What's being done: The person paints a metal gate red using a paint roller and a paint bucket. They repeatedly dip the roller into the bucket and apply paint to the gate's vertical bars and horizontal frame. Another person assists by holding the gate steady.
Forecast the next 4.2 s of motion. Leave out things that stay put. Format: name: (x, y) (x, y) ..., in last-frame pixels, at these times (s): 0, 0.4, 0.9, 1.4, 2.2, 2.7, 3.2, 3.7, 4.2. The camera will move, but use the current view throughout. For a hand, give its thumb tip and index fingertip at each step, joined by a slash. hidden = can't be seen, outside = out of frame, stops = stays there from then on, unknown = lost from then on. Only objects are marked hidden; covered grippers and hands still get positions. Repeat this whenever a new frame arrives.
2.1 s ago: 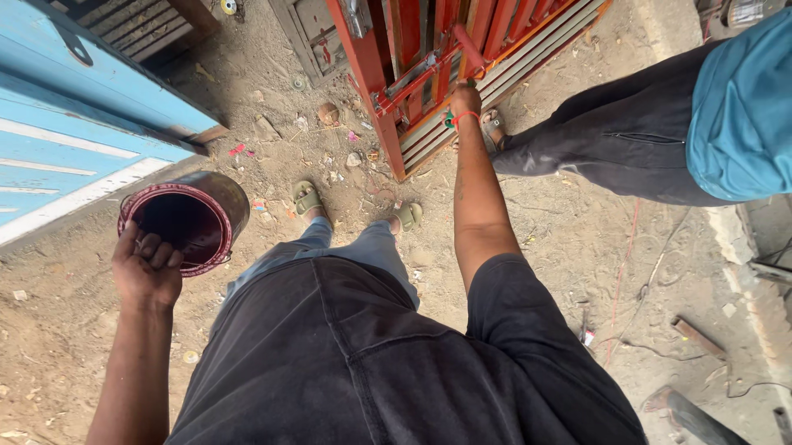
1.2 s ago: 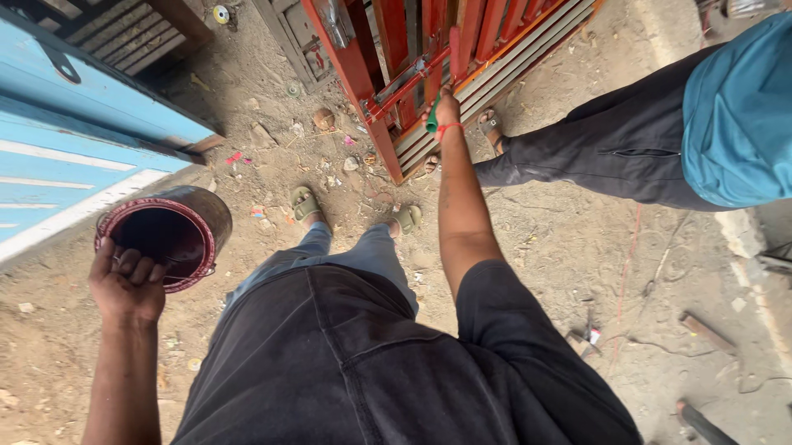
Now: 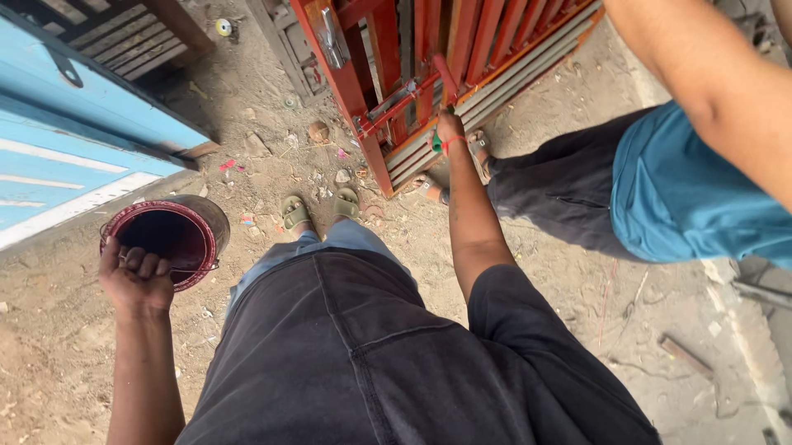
paint bucket: (165, 241) (163, 237) (161, 243) (156, 251) (159, 248) (181, 249) (187, 225) (193, 234) (187, 235)
paint roller with green handle: (445, 101) (433, 92) (402, 129) (373, 149) (447, 121) (445, 89) (448, 97) (440, 76) (419, 60)
red sliding gate bolt with hasp: (397, 105) (397, 105) (397, 105) (397, 105) (397, 105) (397, 105) (387, 76) (376, 70) (375, 55)
left hand: (109, 241)/(122, 258) (102, 243)/(118, 256) (90, 253)/(109, 264) (82, 255)/(101, 267) (103, 250)/(115, 265) (117, 257)/(131, 268) (125, 240)/(138, 250) (136, 235)/(149, 249) (131, 243)/(146, 254)
right hand: (442, 100)/(434, 114) (432, 90)/(426, 109) (397, 141)/(400, 149) (370, 149)/(364, 157) (434, 118)/(435, 139) (440, 102)/(447, 109) (451, 113)/(458, 117) (442, 88)/(460, 97) (423, 76)/(420, 83)

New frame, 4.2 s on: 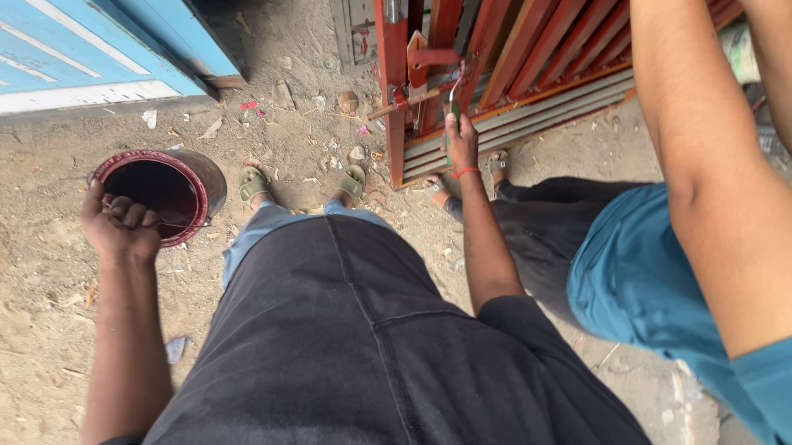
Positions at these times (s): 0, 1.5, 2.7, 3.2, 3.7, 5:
paint bucket: (158, 195) (150, 194) (121, 173) (112, 163) (95, 164) (95, 84)
paint roller with green handle: (450, 96) (433, 99) (423, 149) (468, 123) (437, 132) (438, 121)
left hand: (93, 187)/(106, 203) (72, 183)/(86, 200) (38, 151)/(55, 169) (25, 144)/(41, 164) (13, 130)/(22, 153) (4, 62)/(7, 73)
right hand: (450, 113)/(445, 118) (429, 122)/(442, 115) (414, 154)/(410, 157) (469, 128)/(469, 136) (434, 126)/(427, 129) (426, 126)/(429, 137)

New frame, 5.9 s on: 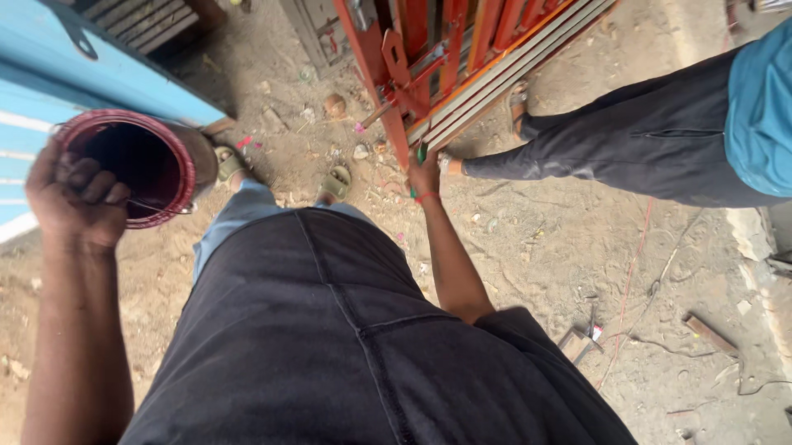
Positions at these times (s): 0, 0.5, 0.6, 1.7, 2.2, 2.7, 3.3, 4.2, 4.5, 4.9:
paint bucket: (136, 167) (155, 94) (149, 82) (118, 81) (106, 92) (120, 95) (144, 90) (125, 109) (141, 103) (151, 103)
paint roller with green handle: (423, 130) (300, 79) (215, 90) (154, 78) (177, 89) (229, 92) (246, 79) (253, 93) (252, 85) (246, 107)
left hand: (49, 133)/(64, 157) (83, 41)/(123, 63) (70, 25)/(117, 48) outside/(92, 34) outside/(75, 47) outside/(86, 48) (33, 62)/(118, 59) (20, 59)/(89, 70) (28, 60)/(96, 69) (63, 51)/(125, 60)
right hand: (414, 152)/(423, 150) (330, 148)/(336, 115) (268, 152)/(262, 111) (148, 73)/(150, 60) (237, 129)/(256, 134) (265, 143)/(275, 125) (270, 151)/(279, 138) (279, 152)/(286, 149) (273, 135)/(290, 136) (273, 146)/(288, 149)

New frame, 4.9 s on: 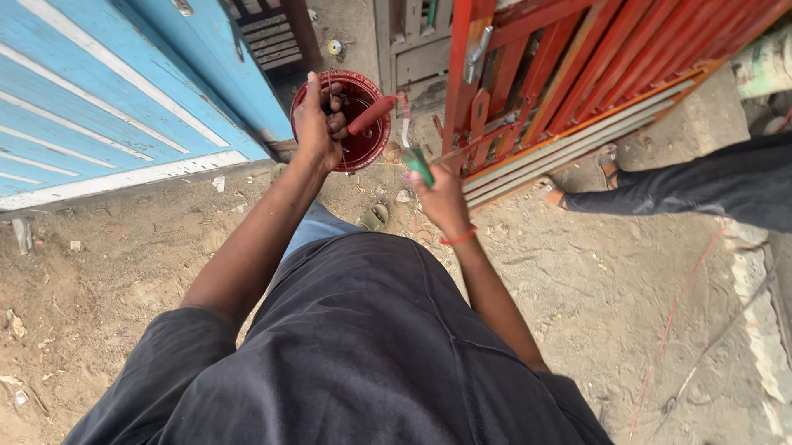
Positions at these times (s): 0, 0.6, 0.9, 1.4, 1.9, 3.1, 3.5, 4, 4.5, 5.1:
paint bucket: (343, 120) (330, 130) (325, 141) (322, 129) (329, 128) (324, 133) (328, 122) (323, 101) (330, 78) (341, 66)
paint roller with green handle: (403, 136) (500, 172) (492, 167) (493, 169) (487, 166) (465, 179) (476, 191) (467, 201) (464, 181) (468, 184)
left hand: (308, 74)/(336, 88) (285, 84)/(314, 97) (275, 91)/(307, 107) (270, 84)/(304, 99) (277, 78)/(310, 94) (280, 90)/(309, 105) (288, 77)/(312, 92) (298, 54)/(318, 72) (316, 26)/(327, 41) (322, 8)/(333, 22)
right hand: (416, 169)/(423, 174) (493, 189)/(476, 188) (486, 176)/(472, 178) (482, 183)/(465, 190) (480, 182)/(465, 191) (453, 198)/(445, 209) (454, 204)/(460, 212) (445, 213)/(446, 223) (459, 191)/(438, 184) (462, 194)/(443, 190)

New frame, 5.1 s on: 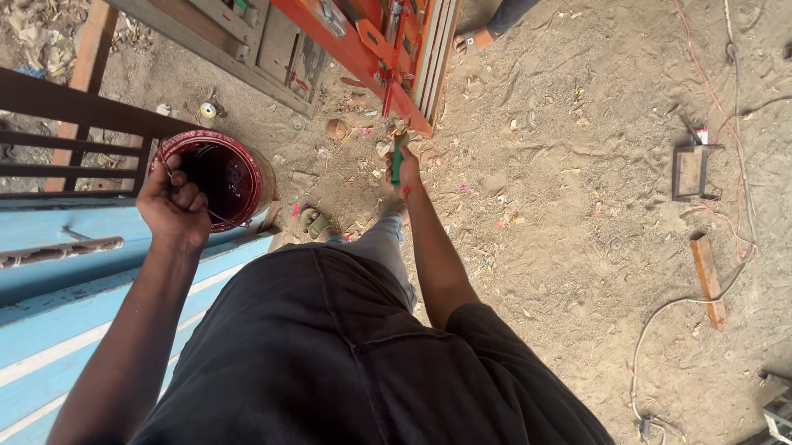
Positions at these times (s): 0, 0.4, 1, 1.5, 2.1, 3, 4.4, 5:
paint bucket: (214, 180) (215, 179) (205, 192) (204, 196) (230, 199) (232, 204) (239, 184) (219, 153)
paint roller with green handle: (400, 131) (410, 135) (411, 27) (401, 10) (385, 10) (372, 36) (393, 24) (403, 33)
left hand: (155, 164)/(173, 163) (153, 155)/(171, 156) (146, 189)/(159, 185) (152, 205)/(165, 201) (174, 215)/(186, 208) (167, 230)/(181, 219) (162, 211)/(185, 196) (137, 167)/(159, 160)
right hand: (403, 143)/(387, 155) (411, 136)/(397, 148) (407, 50)/(419, 57) (411, 43)/(426, 45) (397, 35)/(411, 38) (377, 46)/(371, 55) (394, 27)/(395, 53) (409, 48)/(408, 73)

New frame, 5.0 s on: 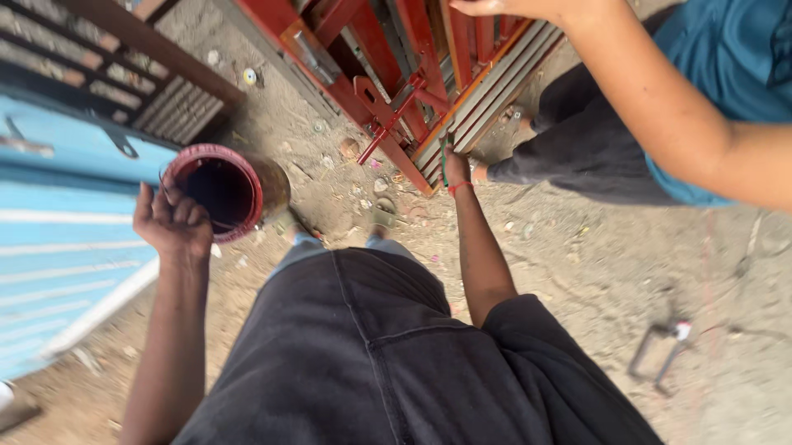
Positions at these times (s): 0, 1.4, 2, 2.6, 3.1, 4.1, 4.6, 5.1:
paint bucket: (224, 192) (217, 237) (215, 232) (212, 227) (215, 223) (219, 214) (209, 221) (195, 206)
paint roller with green handle: (444, 126) (405, 127) (411, 143) (387, 142) (386, 161) (370, 147) (377, 168) (380, 179)
left hand: (138, 185)/(163, 184) (145, 236)/(168, 233) (140, 235)/(163, 231) (130, 231)/(157, 223) (129, 226)/(157, 218) (136, 218)/(163, 212) (131, 219)/(154, 214) (119, 196)/(142, 198)
right hand: (445, 141)/(436, 161) (414, 147)/(417, 167) (419, 161)/(417, 180) (372, 165)/(379, 170) (375, 168)/(371, 179) (372, 152)/(361, 164) (366, 189)/(372, 199) (369, 193)/(368, 208)

